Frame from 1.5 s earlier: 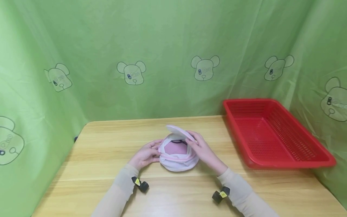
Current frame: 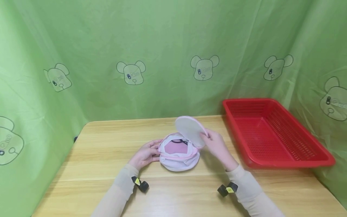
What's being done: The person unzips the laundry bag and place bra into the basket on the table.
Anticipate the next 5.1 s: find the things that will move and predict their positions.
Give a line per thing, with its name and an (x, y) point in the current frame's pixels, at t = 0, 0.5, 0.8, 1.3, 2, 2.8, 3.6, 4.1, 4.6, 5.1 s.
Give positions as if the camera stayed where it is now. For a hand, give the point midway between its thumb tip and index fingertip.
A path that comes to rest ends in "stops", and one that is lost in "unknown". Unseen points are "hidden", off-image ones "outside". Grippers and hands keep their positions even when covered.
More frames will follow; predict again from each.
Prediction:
white mesh laundry bag with pink zipper: (179, 154) (179, 153) (179, 154) (178, 153) (176, 151) (173, 151) stops
left hand: (170, 146) (170, 146) (170, 145) (169, 145) (166, 143) (163, 143) stops
right hand: (209, 132) (211, 131) (213, 131) (219, 130) (224, 127) (224, 134) (225, 140) (225, 142) stops

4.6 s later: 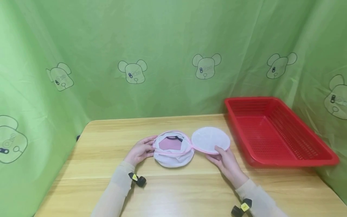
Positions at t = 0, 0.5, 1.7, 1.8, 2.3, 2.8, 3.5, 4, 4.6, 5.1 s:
right hand: (227, 142) (226, 143) (226, 147) (225, 148) (220, 154) (218, 158) (215, 149) (211, 142) (200, 136) (185, 134)

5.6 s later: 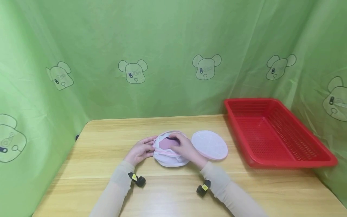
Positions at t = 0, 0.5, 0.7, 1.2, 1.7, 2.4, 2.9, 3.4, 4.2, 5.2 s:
pink bra with black straps: (170, 143) (169, 145) (169, 145) (170, 145) (170, 145) (171, 143) (172, 141) (174, 137) (178, 130) (183, 126)
right hand: (178, 141) (178, 144) (178, 144) (179, 145) (180, 144) (181, 142) (182, 140) (184, 135) (190, 127) (194, 122)

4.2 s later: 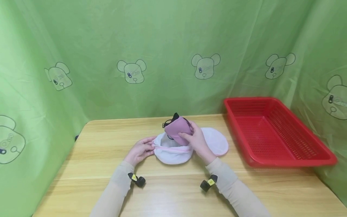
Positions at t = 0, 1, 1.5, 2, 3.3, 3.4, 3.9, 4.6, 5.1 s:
pink bra with black straps: (178, 130) (182, 126) (189, 121) (196, 118) (219, 110) (221, 109) (230, 103) (241, 96) (248, 93)
right hand: (189, 127) (193, 122) (200, 118) (208, 115) (230, 106) (232, 105) (241, 99) (252, 93) (258, 90)

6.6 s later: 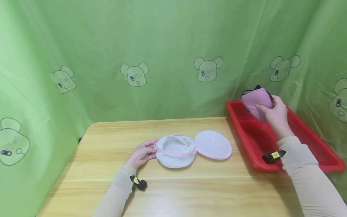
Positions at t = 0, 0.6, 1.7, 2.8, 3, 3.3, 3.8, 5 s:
pink bra with black straps: (258, 103) (259, 106) (260, 113) (257, 120) (258, 121) (258, 122) (258, 124) (257, 132)
right hand: (268, 100) (269, 104) (271, 110) (268, 115) (268, 116) stops

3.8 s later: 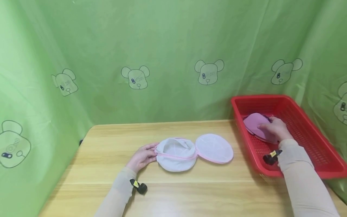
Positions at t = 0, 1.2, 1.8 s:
pink bra with black straps: (259, 127) (259, 135) (259, 135)
right hand: (269, 121) (270, 122) (274, 113)

